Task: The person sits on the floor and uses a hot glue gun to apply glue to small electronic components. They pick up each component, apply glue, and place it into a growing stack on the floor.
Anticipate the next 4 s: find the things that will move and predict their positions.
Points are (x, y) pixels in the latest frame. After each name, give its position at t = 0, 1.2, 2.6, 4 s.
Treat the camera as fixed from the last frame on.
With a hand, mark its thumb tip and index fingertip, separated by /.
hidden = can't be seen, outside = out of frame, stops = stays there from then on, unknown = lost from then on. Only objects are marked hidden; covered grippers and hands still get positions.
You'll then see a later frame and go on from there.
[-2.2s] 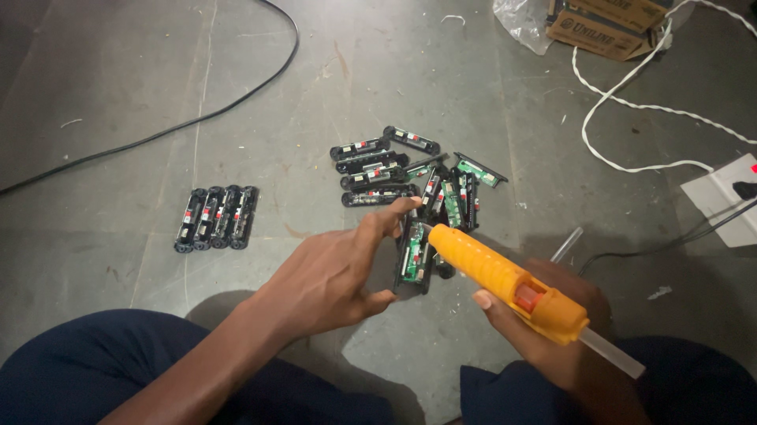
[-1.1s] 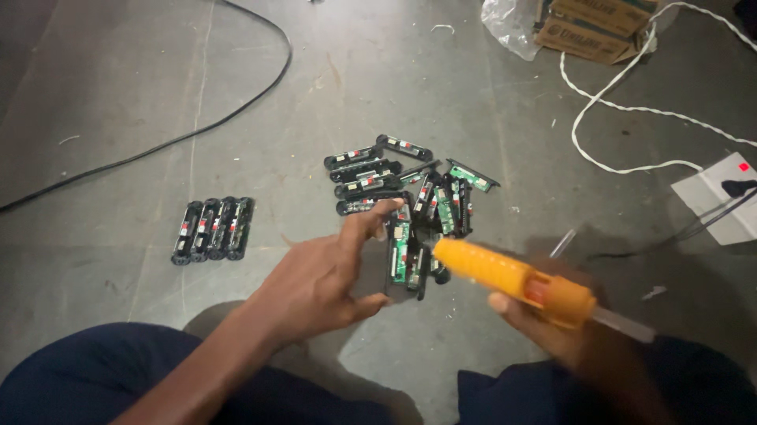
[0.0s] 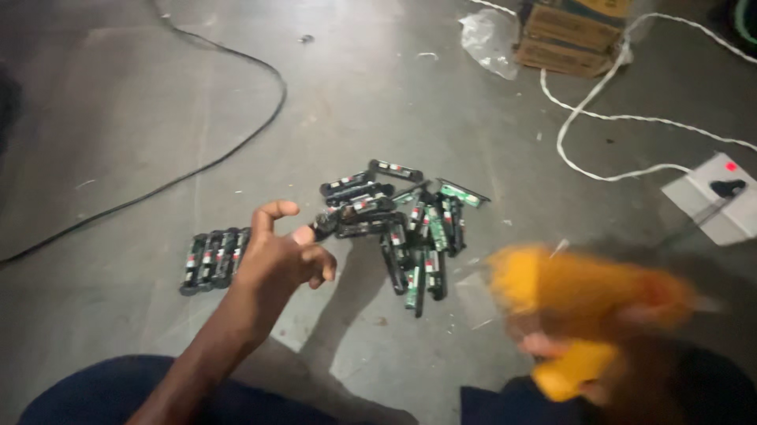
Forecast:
yellow hot glue gun: (580, 301) (572, 262) (529, 246) (541, 249)
black circuit board module: (349, 216) (342, 225) (164, 293) (204, 262)
left hand: (303, 237)/(303, 208) (285, 225)/(326, 213) (173, 323)/(115, 284) (51, 342)/(47, 307)
right hand: (552, 313)/(525, 309) (592, 261)/(551, 271) (532, 240)/(515, 249) (541, 254)/(520, 252)

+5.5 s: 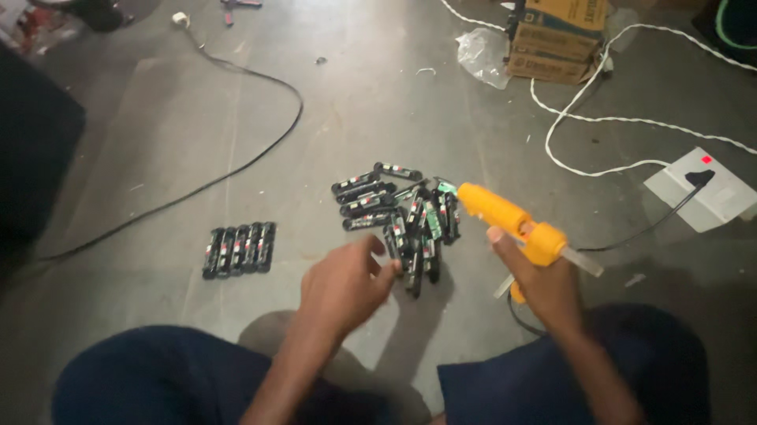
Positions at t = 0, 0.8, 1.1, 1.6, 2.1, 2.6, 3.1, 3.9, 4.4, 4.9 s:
yellow hot glue gun: (516, 227) (503, 200) (477, 210) (475, 213) (485, 209) (472, 215) (470, 216) (495, 205) (474, 220) (461, 235)
black circuit board module: (393, 248) (379, 253) (382, 246) (377, 204) (374, 200) (380, 200) (382, 203) (374, 211) (371, 201) (371, 199)
left hand: (394, 270)/(374, 255) (371, 256)/(374, 244) (367, 243)/(375, 234) (365, 204)/(368, 188) (342, 204)/(356, 191) (357, 212)/(371, 185) (371, 225)/(382, 177) (361, 192)/(378, 184) (367, 194)/(346, 165) (378, 200)/(355, 162)
right hand: (495, 238)/(503, 235) (483, 205)/(491, 204) (459, 214)/(460, 212) (458, 217)/(463, 217) (469, 218)/(464, 221) (457, 228)/(450, 226) (457, 228)/(448, 226) (491, 213)/(476, 220) (459, 234)/(451, 232) (449, 250)/(443, 250)

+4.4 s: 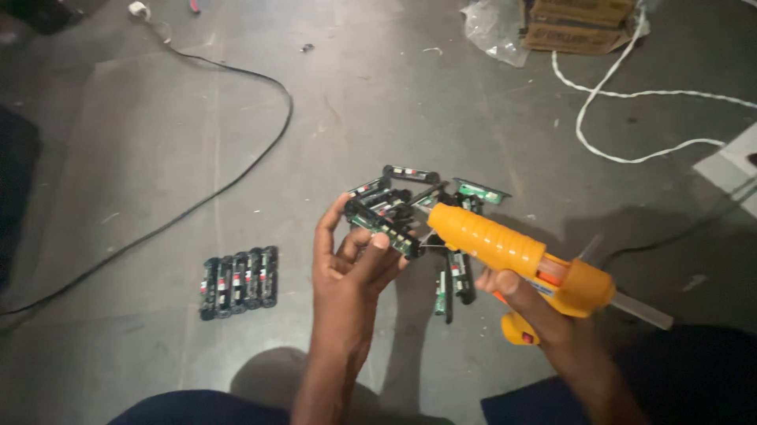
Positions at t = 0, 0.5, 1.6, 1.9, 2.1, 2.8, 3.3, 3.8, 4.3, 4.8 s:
yellow hot glue gun: (518, 257) (500, 272) (495, 273) (493, 274) (493, 273) (497, 276) (496, 279) (495, 279) stops
left hand: (382, 239)/(350, 198) (397, 246)/(361, 196) (415, 254)/(383, 211) (413, 256)/(386, 212) (414, 255)/(390, 211) (408, 255)/(383, 209) (404, 255)/(379, 210) stops
right hand: (503, 279)/(489, 271) (489, 296)/(479, 289) (478, 301)/(482, 288) (473, 313)/(473, 289) (474, 315)/(469, 293) (476, 314)/(477, 288) (482, 322)/(473, 295) (478, 321)/(472, 297) (478, 317)/(468, 293) (475, 319)/(466, 294)

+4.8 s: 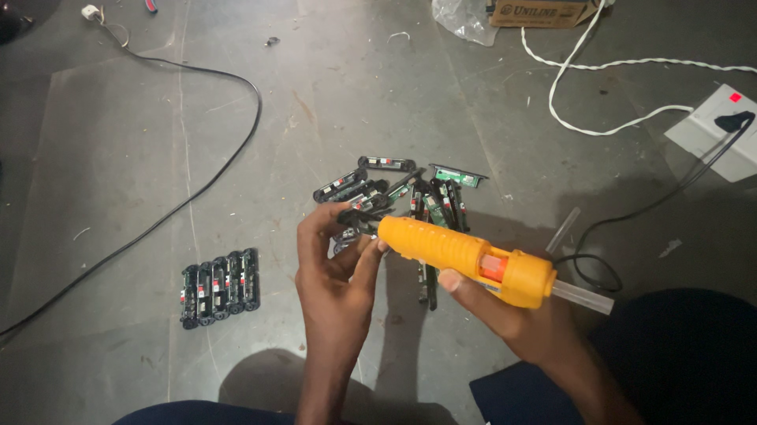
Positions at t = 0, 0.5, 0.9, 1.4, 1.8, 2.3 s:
yellow hot glue gun: (466, 257) (465, 261) (470, 263) (471, 261) (540, 238) (608, 213)
right hand: (454, 302)/(442, 278) (449, 306)/(447, 278) (455, 306)/(450, 280) (464, 305)/(450, 282) (541, 254)/(508, 258) (648, 206)/(575, 239)

